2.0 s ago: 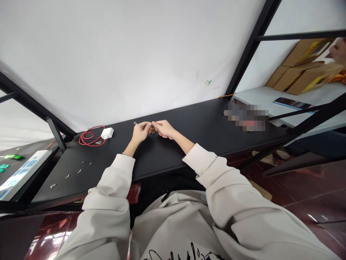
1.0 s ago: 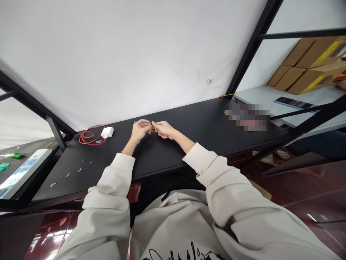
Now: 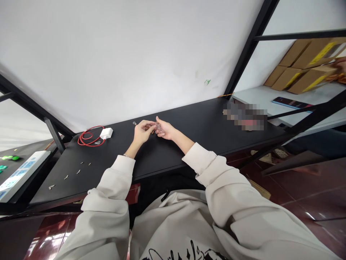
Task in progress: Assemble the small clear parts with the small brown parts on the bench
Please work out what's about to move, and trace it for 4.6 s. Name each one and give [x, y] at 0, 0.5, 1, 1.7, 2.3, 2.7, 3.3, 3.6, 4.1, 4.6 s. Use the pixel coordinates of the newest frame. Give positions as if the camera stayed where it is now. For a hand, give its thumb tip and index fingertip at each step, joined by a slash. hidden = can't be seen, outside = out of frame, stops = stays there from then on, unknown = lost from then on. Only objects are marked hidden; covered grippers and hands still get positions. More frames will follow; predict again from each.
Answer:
small clear part: [134, 123] [134, 123] [134, 123] [142, 124] [149, 125] [150, 126] [151, 124] [151, 124] [149, 122] [148, 122]
left hand: [156, 126]/[155, 124] [155, 126]/[155, 125] [153, 124]/[152, 125] [138, 128]/[140, 125] [151, 127]/[152, 126] [151, 128]/[151, 124] [150, 127]/[151, 124] [150, 125]/[151, 125] [150, 124]/[149, 123] [150, 126]/[147, 123]
right hand: [155, 116]/[155, 125] [154, 116]/[154, 127] [152, 119]/[154, 127] stops

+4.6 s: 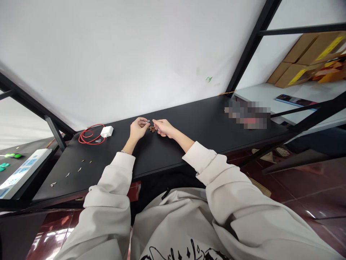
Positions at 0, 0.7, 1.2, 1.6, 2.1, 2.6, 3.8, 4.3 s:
left hand: [150, 124]/[147, 122] [149, 125]/[147, 124] [155, 124]/[152, 121] [155, 124]/[155, 122] [153, 123]/[152, 120] stops
right hand: [151, 119]/[156, 126] [152, 119]/[156, 126] [154, 118]/[154, 124] [154, 117]/[154, 124] [155, 114]/[155, 121] [157, 114]/[154, 120] [157, 115]/[157, 120] [161, 116]/[162, 119]

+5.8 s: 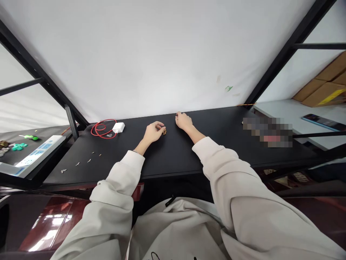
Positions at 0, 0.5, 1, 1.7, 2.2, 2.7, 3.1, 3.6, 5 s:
bunch of small clear parts: hidden hidden hidden [189, 117] [182, 122] [187, 120] hidden hidden [174, 125]
right hand: [177, 117]/[178, 115] [178, 118]/[180, 117] [180, 118]/[180, 118] [189, 110]/[188, 111] [177, 116]/[179, 120] [186, 111]/[186, 114] [176, 114]/[179, 120] [171, 123]/[173, 124] [170, 126]/[172, 123]

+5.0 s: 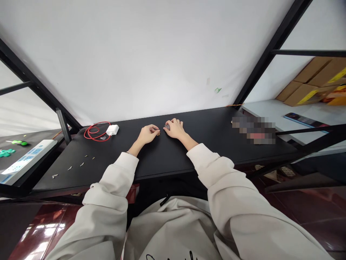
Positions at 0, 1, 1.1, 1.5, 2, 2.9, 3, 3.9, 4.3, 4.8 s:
bunch of small clear parts: [168, 126] [166, 126] [167, 127] [171, 128] [175, 127] stops
right hand: [164, 128]/[166, 125] [161, 128]/[163, 121] [161, 127]/[163, 121] [167, 117]/[165, 115] [170, 114]/[168, 113] [176, 122]/[174, 122] [174, 122]/[173, 122] [173, 123]/[173, 122] [173, 122]/[174, 122] [170, 131]/[169, 131]

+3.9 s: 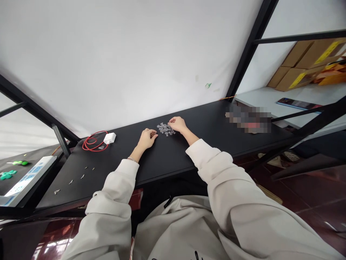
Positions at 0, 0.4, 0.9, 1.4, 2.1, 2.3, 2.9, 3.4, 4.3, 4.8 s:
right hand: [169, 124]/[169, 123] [169, 123]/[169, 122] [167, 132]/[165, 132] [168, 131]/[166, 131] [156, 135]/[153, 133] [155, 137]/[154, 135] [151, 139]/[150, 135] [151, 139]/[150, 137] [153, 139]/[150, 135] [153, 137]/[150, 134]

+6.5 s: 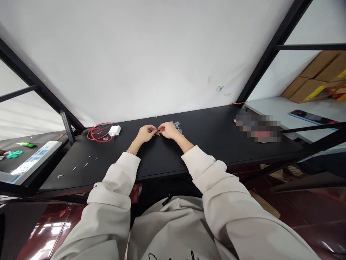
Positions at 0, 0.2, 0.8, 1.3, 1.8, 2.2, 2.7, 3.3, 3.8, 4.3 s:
left hand: [156, 131]/[157, 131] [156, 131]/[156, 131] [150, 129]/[150, 129] [153, 128]/[153, 128] [151, 127]/[153, 128] [149, 127]/[151, 128] [155, 128]/[154, 128] [156, 130]/[154, 129] [156, 129]/[157, 125] [158, 128]/[155, 127]
right hand: [161, 132]/[157, 131] [161, 133]/[156, 131] [169, 125]/[165, 121] [161, 129]/[154, 128] [159, 121]/[156, 119] [160, 121]/[158, 121] [164, 127]/[163, 125] [163, 131]/[156, 129] [160, 129]/[158, 128] [159, 127]/[157, 127]

